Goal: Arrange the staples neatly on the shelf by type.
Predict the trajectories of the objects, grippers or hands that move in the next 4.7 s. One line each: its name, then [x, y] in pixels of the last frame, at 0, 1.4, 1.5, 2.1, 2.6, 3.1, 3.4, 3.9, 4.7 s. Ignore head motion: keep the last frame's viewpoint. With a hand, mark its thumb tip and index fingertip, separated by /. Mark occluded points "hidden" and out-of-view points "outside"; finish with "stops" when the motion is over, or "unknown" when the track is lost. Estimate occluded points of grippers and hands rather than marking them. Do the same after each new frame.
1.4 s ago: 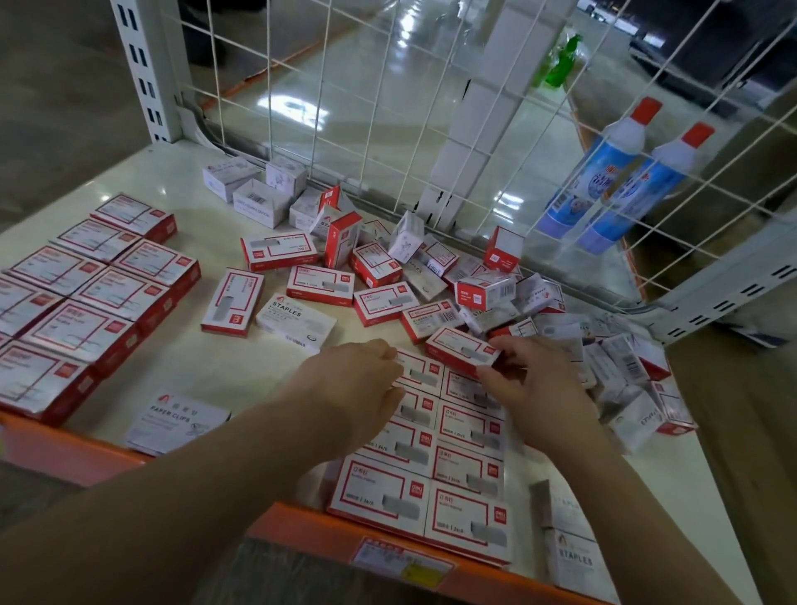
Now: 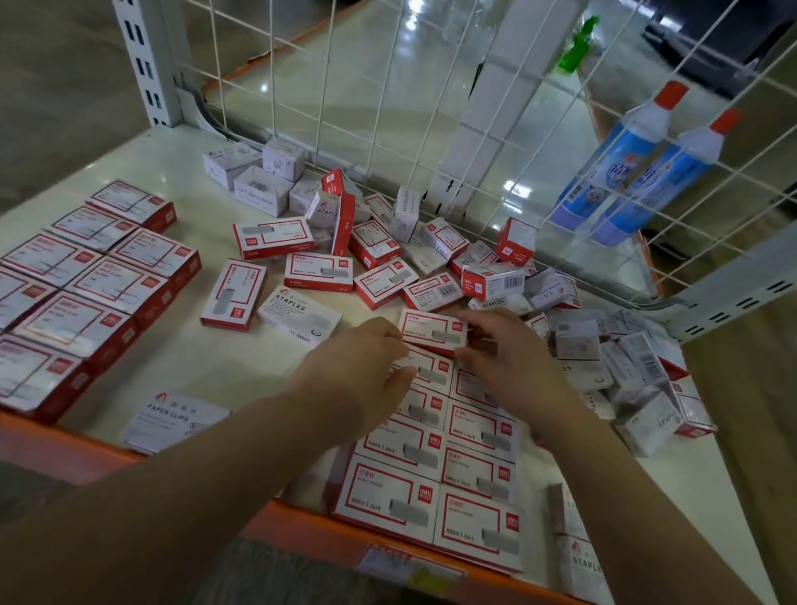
red and white paper clip box: [494, 281] [494, 281] [494, 281] [494, 281] [494, 281] [441, 341] [412, 360] [369, 388] [366, 366]
left hand: [424, 359]/[424, 331] [412, 347]/[413, 316] [413, 345]/[413, 317] [433, 347]/[434, 317] [429, 343]/[434, 301] [393, 322]/[398, 288] [376, 377]/[405, 320] [363, 326]/[384, 324] [330, 339]/[343, 358]
right hand: [451, 343]/[437, 309] [441, 346]/[435, 311] [441, 346]/[435, 311] [491, 295]/[510, 280] [477, 291]/[499, 278] [430, 372]/[453, 320] [407, 393]/[436, 324] [373, 435]/[388, 346] [355, 406]/[374, 347]

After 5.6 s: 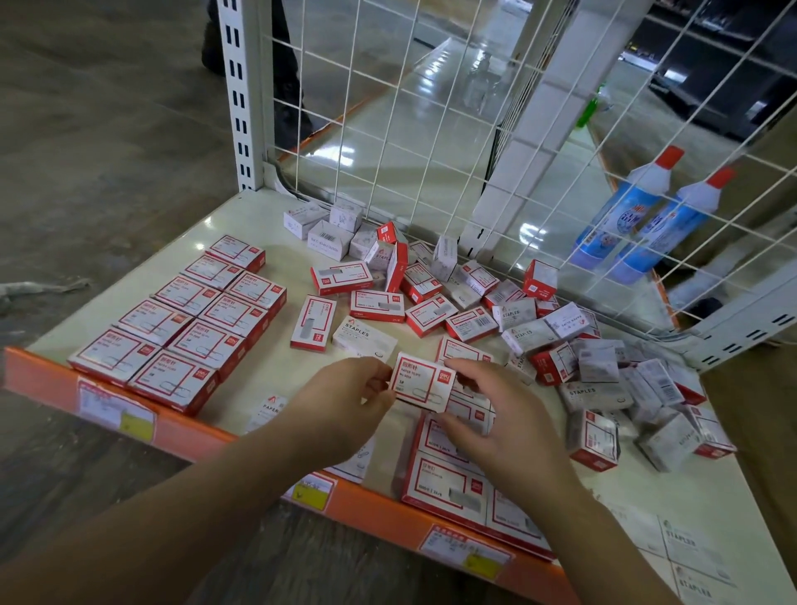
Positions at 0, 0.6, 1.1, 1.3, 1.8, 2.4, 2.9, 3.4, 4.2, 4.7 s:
red and white paper clip box: [422, 382] [415, 374] [346, 310] [323, 287] [285, 260] [277, 269] stops
left hand: [398, 385]/[405, 366] [389, 375]/[389, 352] [266, 318]/[265, 280] [256, 302]/[251, 262] [251, 278]/[257, 272] [252, 273]/[260, 267] [233, 252]/[226, 220] [241, 248]/[233, 224] [242, 256]/[231, 228] [267, 289]/[274, 270]
right hand: [430, 408]/[432, 350] [423, 395]/[427, 341] [349, 327]/[353, 299] [326, 299]/[333, 279] [288, 265]/[300, 254] [284, 269]/[294, 265] [278, 274]/[286, 250] [279, 273]/[282, 249] [277, 268]/[266, 238] [324, 305]/[308, 280]

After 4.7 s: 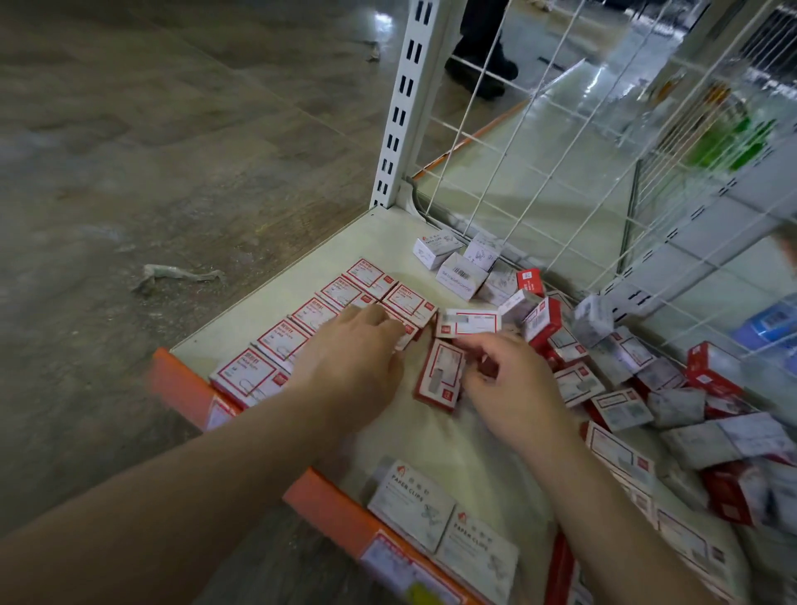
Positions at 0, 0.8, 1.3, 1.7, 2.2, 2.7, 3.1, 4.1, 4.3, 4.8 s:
red and white staples box: [442, 373] [449, 419] [457, 421] [504, 433] [525, 458] [518, 456] [598, 483] [714, 539] [708, 524] [697, 500]
left hand: [409, 333]/[413, 309] [407, 376]/[414, 344] [418, 391]/[426, 368] [467, 413]/[457, 378] [486, 435]/[488, 410] [475, 434]/[485, 414] [517, 440]/[519, 396] [670, 524]/[654, 484] [666, 518]/[646, 488] [663, 513]/[644, 492]
right hand: [461, 359]/[446, 326] [453, 431]/[445, 412] [459, 438]/[473, 403] [509, 461]/[525, 408] [532, 488]/[544, 422] [532, 483]/[540, 415] [609, 513]/[616, 467] [698, 551]/[691, 499] [703, 525]/[685, 498] [697, 502]/[682, 481]

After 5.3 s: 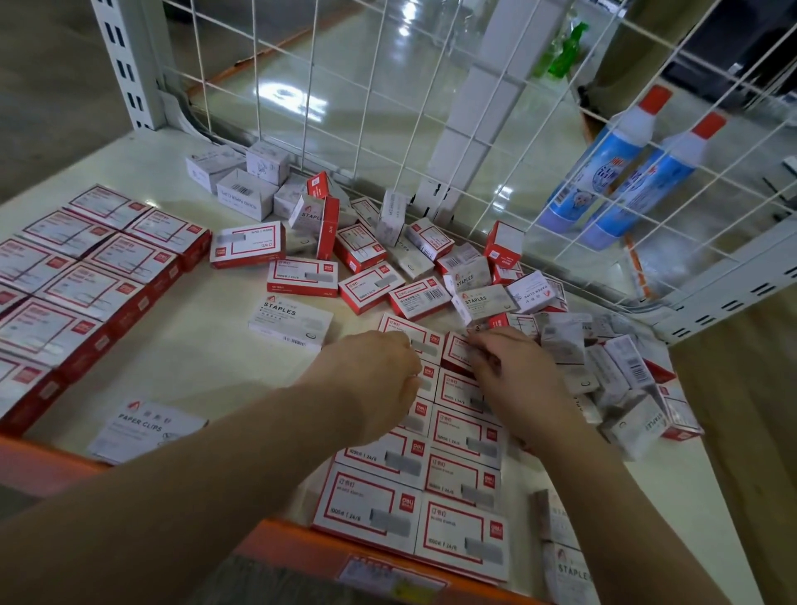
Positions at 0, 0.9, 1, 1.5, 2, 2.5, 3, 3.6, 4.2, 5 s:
red and white paper clip box: [513, 327] [513, 327] [513, 327] [513, 330] [497, 319] [395, 344] [345, 340] [324, 381] [298, 339] [272, 333]
left hand: [430, 368]/[432, 358] [453, 378]/[461, 352] [460, 383]/[473, 342] [444, 361]/[455, 328] [396, 340]/[406, 301] [390, 377]/[370, 326] [322, 346]/[323, 373] [305, 349]/[320, 377] [274, 334]/[300, 319] [243, 331]/[256, 288]
right hand: [466, 339]/[459, 322] [513, 352]/[501, 329] [529, 349]/[522, 320] [509, 335]/[499, 296] [485, 307]/[497, 270] [408, 311]/[406, 333] [386, 323]/[376, 323] [353, 358]/[335, 337] [316, 372]/[327, 334] [279, 370]/[301, 323]

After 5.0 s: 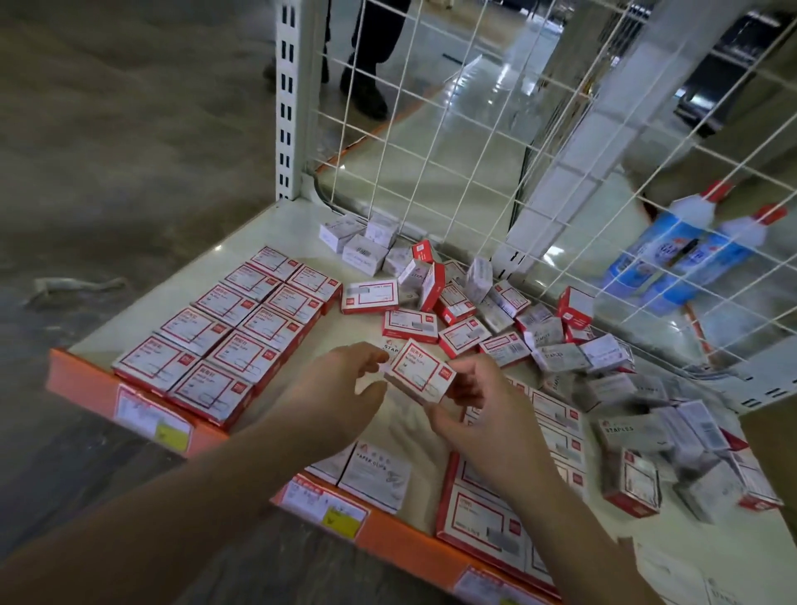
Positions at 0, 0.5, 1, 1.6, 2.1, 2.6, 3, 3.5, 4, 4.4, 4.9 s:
red and white paper clip box: [420, 373] [385, 320] [340, 258] [306, 248] [297, 248] stops
red and white staples box: [370, 296] [370, 296] [370, 296] [370, 296] [370, 296] [370, 296] [370, 296] [370, 299] [390, 312] [403, 361] [429, 402]
left hand: [385, 369]/[391, 334] [308, 310]/[317, 278] [299, 278]/[310, 252] [292, 272]/[308, 269] [293, 276]/[308, 266] [294, 275]/[310, 260] [312, 289]/[319, 273] [320, 311]/[320, 298] [347, 326]/[344, 298] [380, 341]/[386, 313] [416, 392]/[414, 380]
right hand: [415, 403]/[431, 366] [385, 337]/[398, 313] [344, 263]/[357, 245] [307, 245]/[323, 235] [312, 247]/[308, 231] [314, 243]/[308, 229] [369, 257]/[357, 247] [385, 313]/[385, 280] [409, 324]/[404, 282] [426, 364]/[411, 312] [461, 413]/[455, 357]

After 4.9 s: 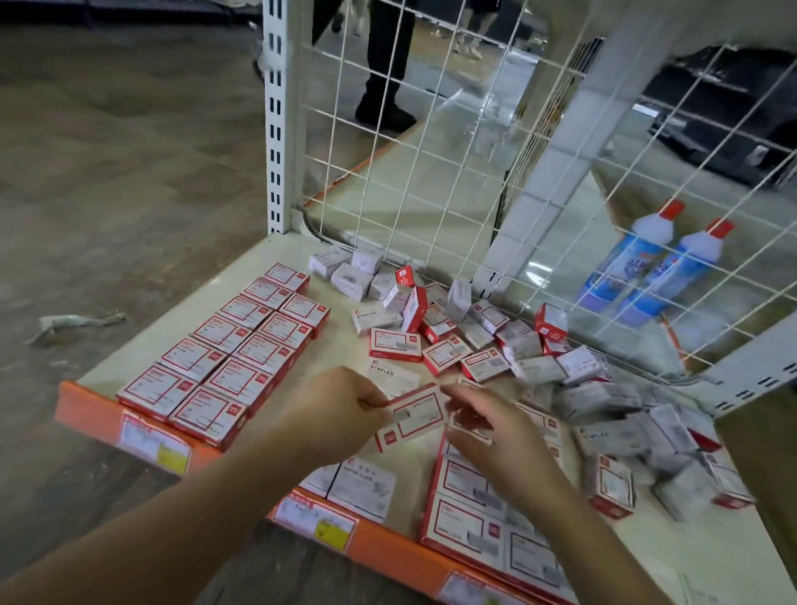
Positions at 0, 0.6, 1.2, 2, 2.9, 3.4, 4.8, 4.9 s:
red and white staples box: [411, 415] [417, 396] [416, 410] [421, 398] [470, 415] [507, 401] [498, 373] [498, 371]
left hand: [397, 406]/[396, 396] [401, 393]/[405, 391] [393, 377]/[400, 373] [392, 403]/[392, 394] [418, 402]/[418, 372] [475, 416]/[479, 395] [472, 407]/[480, 377] [472, 408]/[480, 381]
right hand: [440, 424]/[433, 372] [431, 397]/[420, 394] [426, 392]/[412, 377] [440, 413]/[435, 354] [482, 435]/[477, 393] [514, 413]/[511, 404] [503, 374]/[496, 357] [502, 372]/[497, 348]

